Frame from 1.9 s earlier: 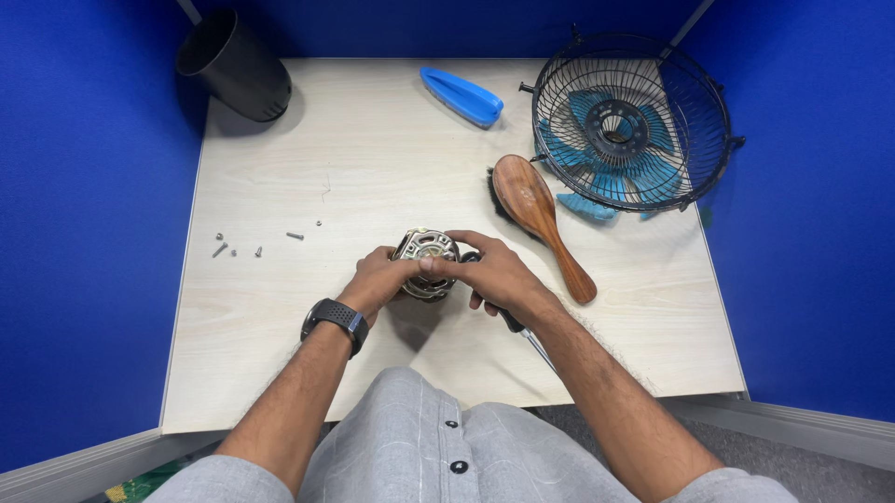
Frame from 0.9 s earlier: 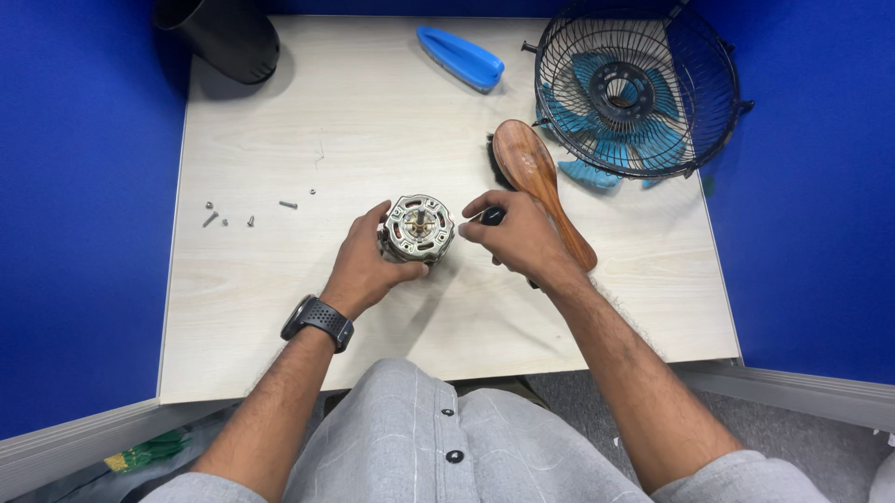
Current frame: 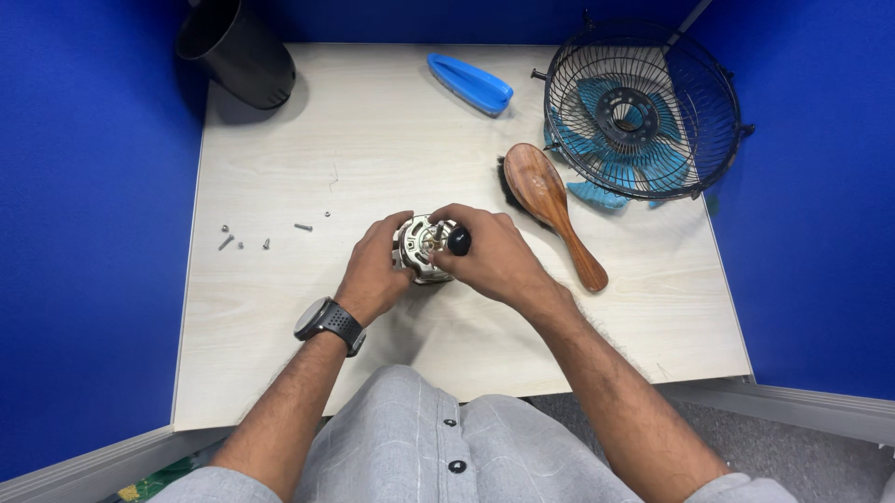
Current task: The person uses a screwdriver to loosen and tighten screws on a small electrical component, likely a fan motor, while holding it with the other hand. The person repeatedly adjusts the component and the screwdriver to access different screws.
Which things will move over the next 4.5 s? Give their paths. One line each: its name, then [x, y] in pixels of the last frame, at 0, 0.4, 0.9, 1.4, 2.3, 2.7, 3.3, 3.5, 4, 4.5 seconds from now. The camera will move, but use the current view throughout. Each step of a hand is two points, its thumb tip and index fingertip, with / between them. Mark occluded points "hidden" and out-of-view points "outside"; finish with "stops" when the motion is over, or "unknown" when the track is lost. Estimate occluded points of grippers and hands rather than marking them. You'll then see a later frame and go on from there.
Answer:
metal fan motor: [424, 249] [431, 244] [436, 243] [432, 250] [433, 235] [424, 232] [421, 234] [419, 233] [420, 219] [426, 211]
black-handled screwdriver: [460, 243] [457, 244] [455, 254] [453, 253] [539, 287] [544, 276] [457, 266] [461, 263] [466, 255] [472, 241]
left hand: [410, 272]/[411, 211] [440, 280]/[427, 209] [445, 289]/[436, 213] [439, 295]/[438, 215] [439, 279]/[420, 204] [431, 274]/[408, 199] [434, 272]/[402, 202] [434, 274]/[400, 201] [432, 258]/[403, 194] [439, 247]/[409, 183]
right hand: [434, 259]/[434, 223] [440, 260]/[451, 238] [432, 263]/[450, 249] [443, 267]/[438, 242] [491, 213]/[501, 215] [492, 197]/[495, 197] [424, 282]/[433, 266] [426, 280]/[437, 265] [435, 275]/[442, 258] [462, 265]/[470, 237]

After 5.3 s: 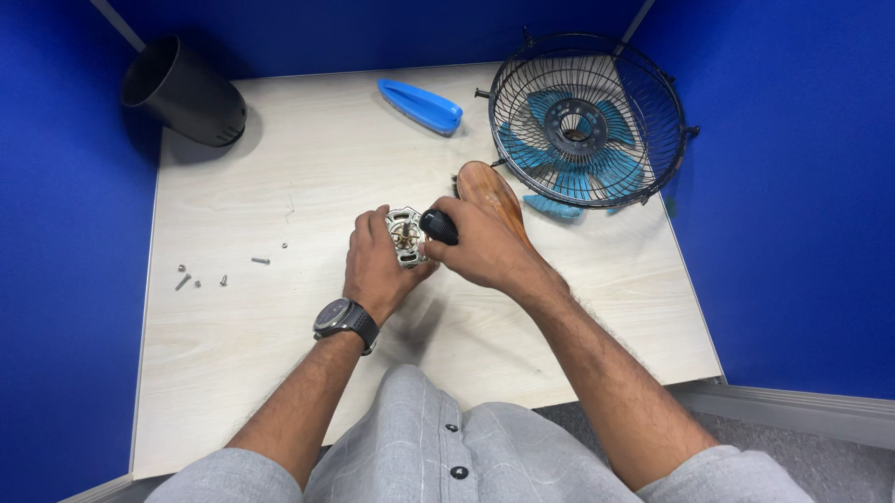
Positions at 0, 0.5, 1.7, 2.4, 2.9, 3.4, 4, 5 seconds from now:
metal fan motor: [406, 238] [394, 252] [400, 238] [401, 238] [401, 239] [401, 244] [403, 241] [410, 237]
black-handled screwdriver: [441, 228] [414, 235] [428, 250] [422, 270] stops
left hand: [434, 267]/[381, 207] [419, 272]/[403, 206] [384, 241]/[365, 215] [401, 258]/[369, 215] [409, 249]/[374, 210] [404, 250]/[390, 224] [405, 258]/[390, 226] [402, 245]/[388, 220]
right hand: [428, 250]/[440, 233] [401, 255]/[396, 228] [416, 274]/[424, 226] [409, 299]/[415, 277] [412, 290]/[419, 236] [413, 292]/[414, 254] [410, 292]/[412, 252] [418, 300]/[411, 259]

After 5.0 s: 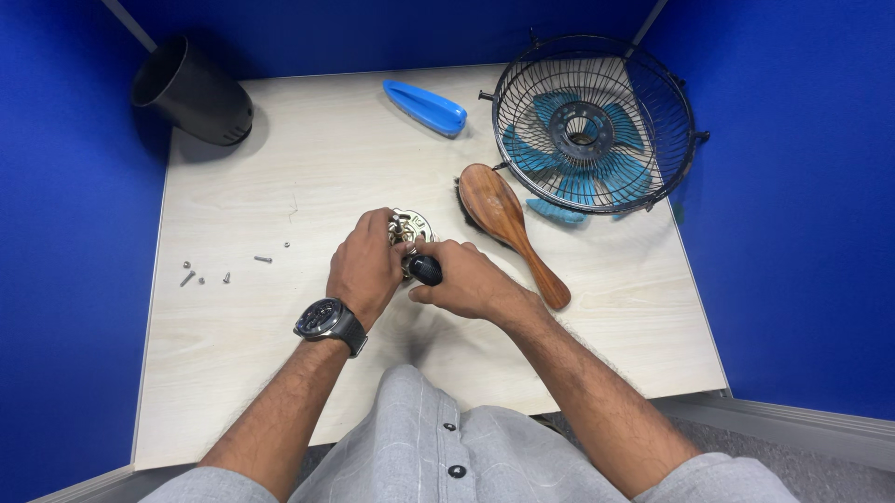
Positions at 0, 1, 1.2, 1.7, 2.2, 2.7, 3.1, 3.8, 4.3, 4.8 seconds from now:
left hand: [402, 245]/[387, 219] [413, 234]/[397, 210] [415, 240]/[399, 206] [412, 237]/[405, 219] [412, 236]/[404, 224] [415, 245]/[400, 236] [414, 248]/[401, 241] [410, 248]/[408, 232] [407, 256]/[407, 238] [415, 254]/[415, 236]
right hand: [416, 300]/[411, 259] [427, 297]/[428, 260] [431, 296]/[423, 255] [429, 297]/[426, 252] [434, 296]/[429, 254] [430, 300]/[426, 257] [431, 298]/[432, 267] [421, 308]/[425, 262] [428, 302]/[433, 267] [430, 284]/[438, 273]

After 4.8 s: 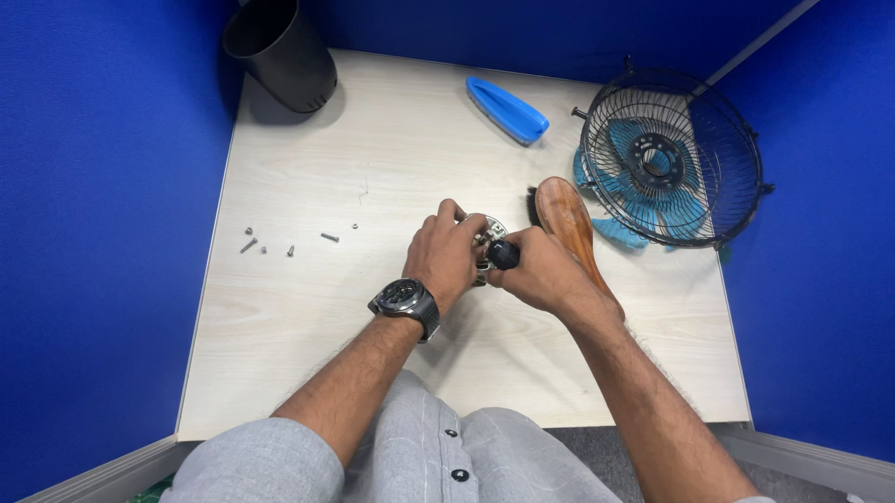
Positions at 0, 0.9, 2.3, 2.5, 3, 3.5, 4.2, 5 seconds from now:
metal fan motor: [485, 243] [488, 244] [480, 243] [479, 244] [475, 248] [474, 247] [453, 180] [397, 148]
black-handled screwdriver: [503, 254] [508, 264] [512, 269] [524, 252] [513, 251] [521, 250] [621, 245] [557, 166]
left hand: [481, 247]/[483, 230] [487, 250]/[483, 221] [481, 287]/[469, 213] [477, 288]/[469, 211] [472, 290]/[463, 212] [474, 293]/[464, 207] [443, 164]/[441, 163] [355, 137]/[399, 138]
right hand: [493, 280]/[500, 271] [495, 288]/[499, 263] [491, 293]/[494, 251] [497, 272]/[517, 236] [499, 272]/[512, 252] [508, 260]/[527, 256] [607, 168]/[604, 200] [649, 149]/[609, 178]

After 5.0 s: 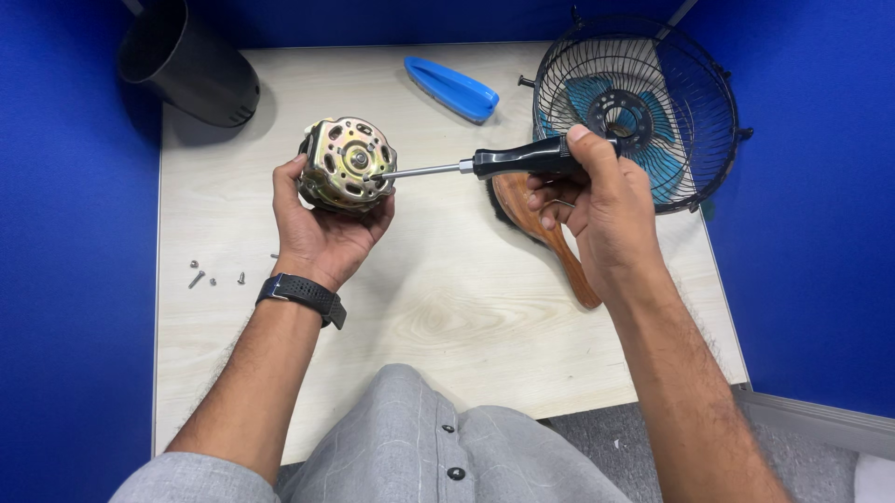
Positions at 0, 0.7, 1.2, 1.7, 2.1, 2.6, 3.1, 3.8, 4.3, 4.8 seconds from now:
metal fan motor: [348, 165] [383, 212] [386, 219] [369, 216] [355, 200] [301, 180] [323, 187] [349, 205] [342, 205] [412, 236]
black-handled screwdriver: [496, 162] [538, 166] [554, 188] [532, 200] [457, 221] [422, 224] [432, 221] [447, 230] [462, 244] [482, 262]
left hand: [301, 159]/[352, 155] [349, 198]/[381, 204] [352, 203]/[386, 215] [333, 205]/[371, 214] [312, 195]/[367, 189] [258, 184]/[320, 170] [277, 179]/[320, 174] [322, 194]/[347, 184] [310, 181]/[337, 175] [394, 221]/[400, 222]
right hand: [581, 134]/[550, 168] [515, 204]/[509, 189] [511, 206]/[516, 201] [496, 220]/[494, 219] [461, 270]/[454, 252] [437, 257]/[439, 249] [436, 246]/[446, 248] [453, 256]/[463, 257] [474, 273]/[480, 267] [462, 223]/[452, 246]

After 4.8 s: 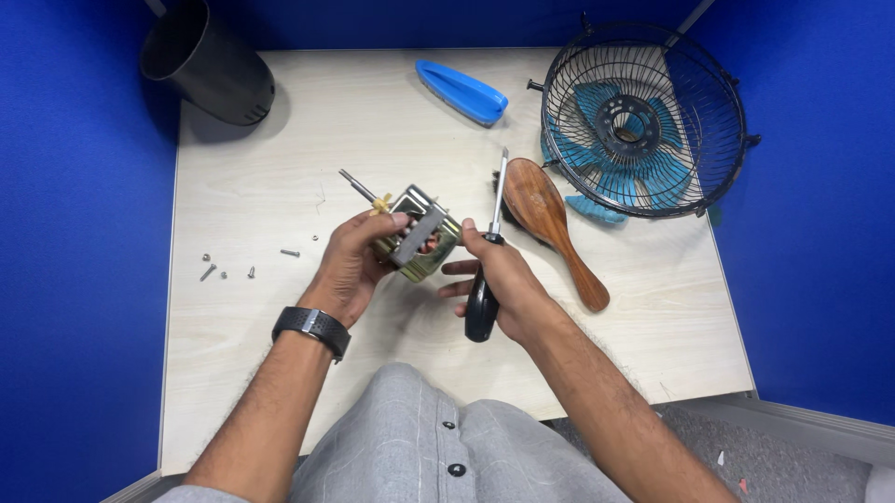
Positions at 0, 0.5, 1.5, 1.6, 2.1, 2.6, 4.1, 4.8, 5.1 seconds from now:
metal fan motor: [417, 233] [431, 244] [426, 240] [421, 240] [407, 239] [411, 242] [417, 238] [406, 237] [406, 244]
black-handled screwdriver: [488, 260] [474, 278] [493, 258] [495, 258] [499, 256] [489, 255] [462, 271] [462, 270] [478, 267]
left hand: [399, 218]/[405, 218] [414, 229]/[414, 220] [446, 246]/[410, 220] [447, 251]/[393, 213] [430, 267]/[386, 215] [429, 270]/[388, 213] [413, 248]/[402, 214] [404, 240]/[382, 201] [416, 263]/[378, 216]
right hand: [469, 220]/[458, 243] [469, 211]/[439, 251] [461, 236]/[458, 259] [466, 242]/[459, 262] [472, 253]/[468, 261] [466, 258]/[461, 259] [445, 274]/[442, 279] [457, 290]/[455, 266] [474, 285]/[476, 256]

